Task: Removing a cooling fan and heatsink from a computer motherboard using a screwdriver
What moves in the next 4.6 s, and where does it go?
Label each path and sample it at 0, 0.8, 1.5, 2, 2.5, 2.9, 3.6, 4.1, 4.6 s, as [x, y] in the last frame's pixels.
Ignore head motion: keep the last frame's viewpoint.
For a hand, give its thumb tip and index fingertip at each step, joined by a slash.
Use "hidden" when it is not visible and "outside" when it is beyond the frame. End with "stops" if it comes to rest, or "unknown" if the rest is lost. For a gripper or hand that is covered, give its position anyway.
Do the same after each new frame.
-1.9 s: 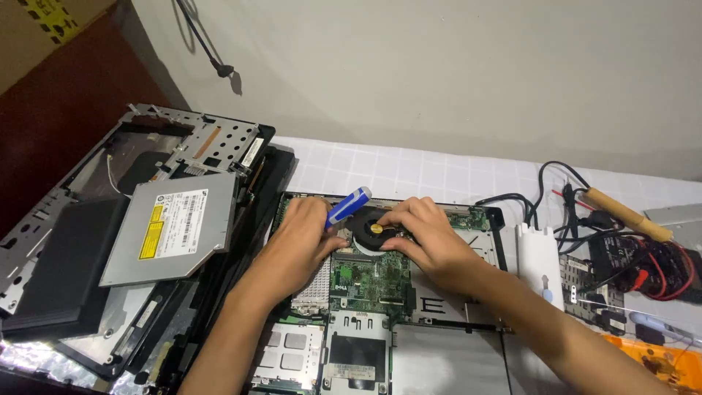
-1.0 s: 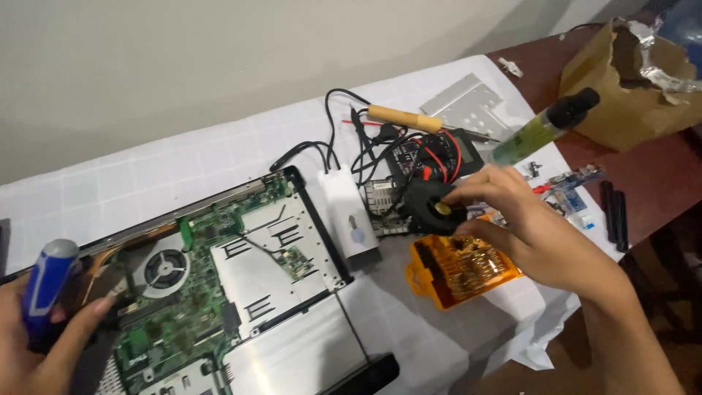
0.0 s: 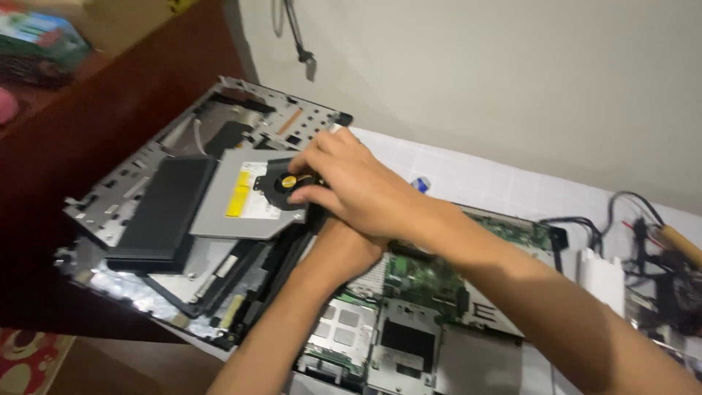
blue and grey screwdriver: [420, 185] [386, 204] [364, 159] [359, 137] [355, 138] [355, 141] [356, 145] [349, 139] [349, 143]
left hand: [376, 228]/[367, 197] [374, 232]/[370, 221] [372, 168]/[374, 168] [375, 148]/[381, 135] [366, 154]/[370, 146] [365, 166]/[363, 146] [358, 173]/[348, 175] [344, 177]/[349, 165] [345, 177]/[342, 178]
right hand: [293, 199]/[297, 171] [397, 238]/[403, 213] [404, 181]/[397, 165] [355, 152]/[353, 128] [348, 153]/[345, 132] [352, 140]/[339, 137] [344, 157]/[352, 135] [341, 159]/[354, 124] [332, 163]/[340, 135]

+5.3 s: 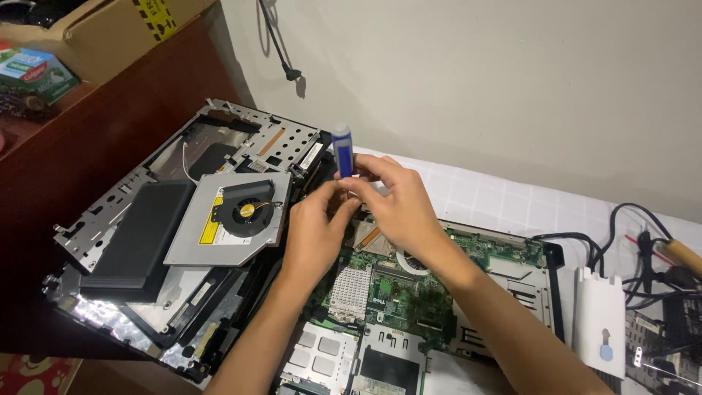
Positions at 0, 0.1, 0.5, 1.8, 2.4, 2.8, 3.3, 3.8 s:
blue and grey screwdriver: [344, 166] [355, 161] [348, 164] [398, 170] [397, 175] [412, 190] [404, 183] [400, 181]
left hand: [356, 201]/[351, 191] [352, 204]/[357, 196] [350, 207]/[352, 204] [402, 222]/[400, 213] [399, 219]/[392, 211] [399, 223]/[402, 218] [407, 222]/[401, 217] [406, 218]/[399, 210]
right hand: [341, 181]/[341, 164] [349, 172]/[343, 157] [341, 180]/[336, 170] [386, 193]/[386, 172] [385, 199]/[387, 178] [406, 213]/[397, 201] [399, 198]/[385, 172] [395, 195]/[386, 165]

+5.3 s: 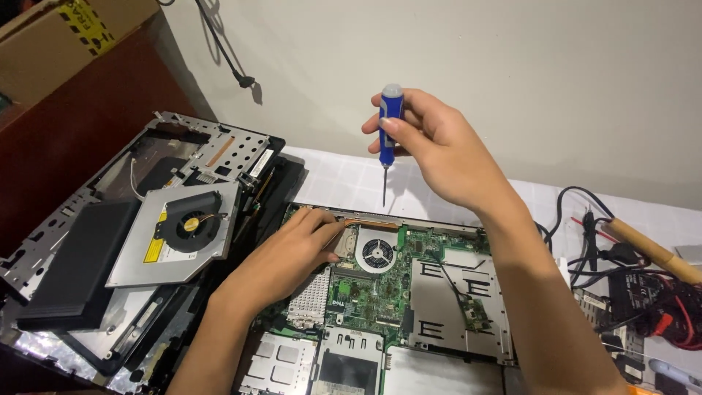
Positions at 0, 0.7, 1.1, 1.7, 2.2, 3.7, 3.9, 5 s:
blue and grey screwdriver: [387, 145] [388, 146] [427, 144] [454, 231] [462, 257] [348, 204] [345, 211] [326, 214]
heatsink with copper heat pipe: [348, 236] [347, 239] [334, 254] [262, 228] [123, 215] [144, 251] stops
left hand: [332, 258]/[347, 221] [339, 252]/[352, 240] [324, 229]/[336, 225] [226, 230]/[248, 204] [116, 255]/[135, 230] [333, 302]/[316, 274] [336, 304]/[315, 276] [332, 253]/[337, 234]
right hand: [390, 120]/[373, 106] [388, 120]/[371, 108] [388, 164]/[404, 156] [420, 229]/[421, 243] [472, 201]/[452, 223] [340, 178]/[344, 171] [335, 189]/[340, 184] [310, 225]/[316, 188]

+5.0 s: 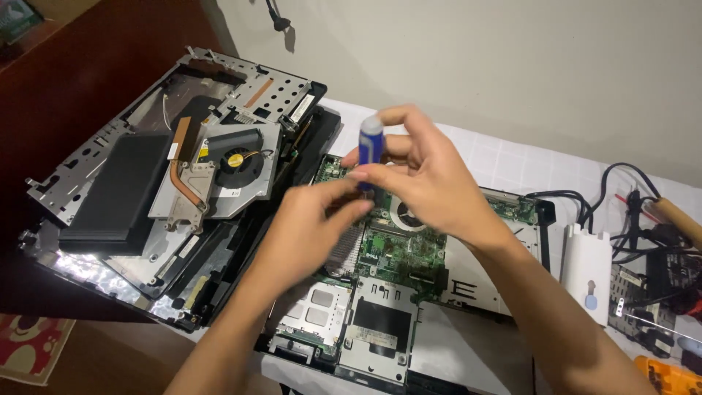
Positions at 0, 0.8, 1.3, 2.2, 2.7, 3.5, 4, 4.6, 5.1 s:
blue and grey screwdriver: [369, 165] [371, 170] [361, 163] [328, 182] [392, 128] [428, 140] [489, 194] [541, 229] [554, 237]
silver pin-fin heatsink: [344, 250] [344, 250] [344, 250] [344, 250] [344, 250] [355, 249] [427, 205] [469, 234] [478, 237]
left hand: [369, 207]/[372, 189] [378, 199]/[389, 162] [360, 190]/[370, 163] [374, 200]/[373, 193] [367, 217]/[367, 206] [357, 275]/[360, 242] [440, 237]/[432, 179] [457, 270]/[477, 196] [471, 294]/[495, 203]
right hand: [356, 172]/[365, 134] [381, 157]/[354, 138] [361, 165]/[353, 146] [330, 216]/[329, 178] [383, 139]/[374, 131] [414, 131]/[415, 144] [464, 160]/[443, 173] [487, 217]/[516, 228] [499, 221]/[533, 236]

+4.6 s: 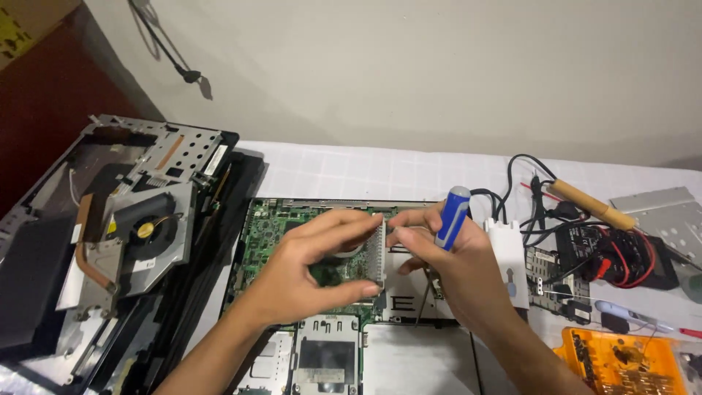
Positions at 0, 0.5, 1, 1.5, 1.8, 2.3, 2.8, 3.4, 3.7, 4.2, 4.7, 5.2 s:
blue and grey screwdriver: [448, 233] [456, 239] [425, 254] [413, 258] [373, 221] [345, 230] [365, 241] [370, 241] [341, 207] [355, 220] [352, 226] [357, 226]
silver pin-fin heatsink: [377, 255] [385, 254] [384, 252] [384, 263] [379, 270] [405, 229] [405, 225] [414, 229] [444, 222] [450, 230] [448, 236] [446, 238]
left hand: [375, 290]/[381, 216] [394, 309]/[397, 221] [399, 306]/[397, 214] [428, 273]/[434, 209] [363, 207]/[374, 194] [411, 274]/[377, 212] [406, 271]/[380, 243] [410, 272]/[400, 239] [351, 204]/[334, 179] [355, 235]/[351, 210] [343, 245]/[345, 219] [348, 243]/[351, 216]
right hand: [402, 231]/[428, 236] [409, 234]/[440, 242] [392, 245]/[403, 237] [390, 274]/[379, 256] [382, 271]/[386, 241] [418, 233]/[434, 217] [442, 218]/[423, 219] [428, 237]/[420, 234] [461, 203]/[449, 210] [472, 217]/[463, 233] [467, 218]/[460, 232] [464, 221]/[457, 227]

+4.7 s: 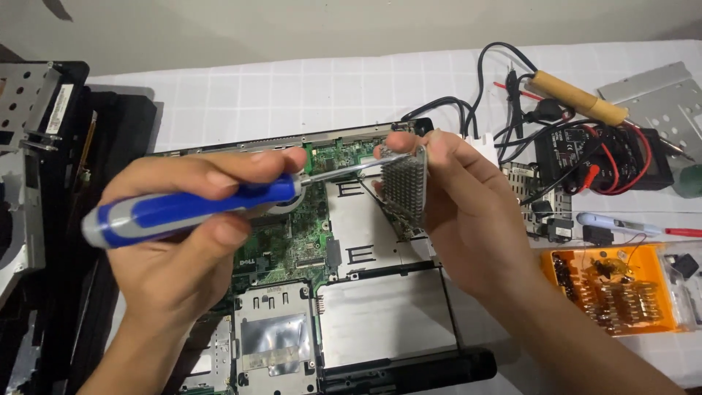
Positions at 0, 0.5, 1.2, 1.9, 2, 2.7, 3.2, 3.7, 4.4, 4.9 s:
blue and grey screwdriver: [241, 197] [250, 197] [258, 192] [292, 186] [291, 192] [323, 167] [323, 176] [323, 179] [325, 186] [327, 193]
silver pin-fin heatsink: [404, 187] [400, 191] [403, 190] [414, 181] [413, 182] [436, 164] [436, 165] [438, 168] [435, 171] [431, 178]
left hand: [231, 232]/[224, 189] [238, 228]/[235, 182] [242, 223]/[237, 193] [302, 215]/[302, 183] [277, 214]/[304, 205] [305, 200]/[288, 162] [314, 211]/[306, 177] [309, 201]/[311, 187] [327, 219]/[317, 188] [330, 213]/[333, 197]
right hand: [434, 147]/[426, 169] [430, 152]/[420, 162] [436, 150]/[421, 161] [449, 137]/[429, 151] [444, 141]/[435, 156] [472, 121]/[452, 152] [464, 121]/[436, 134] [464, 121]/[433, 132] [463, 124]/[435, 140] [453, 129]/[432, 145]

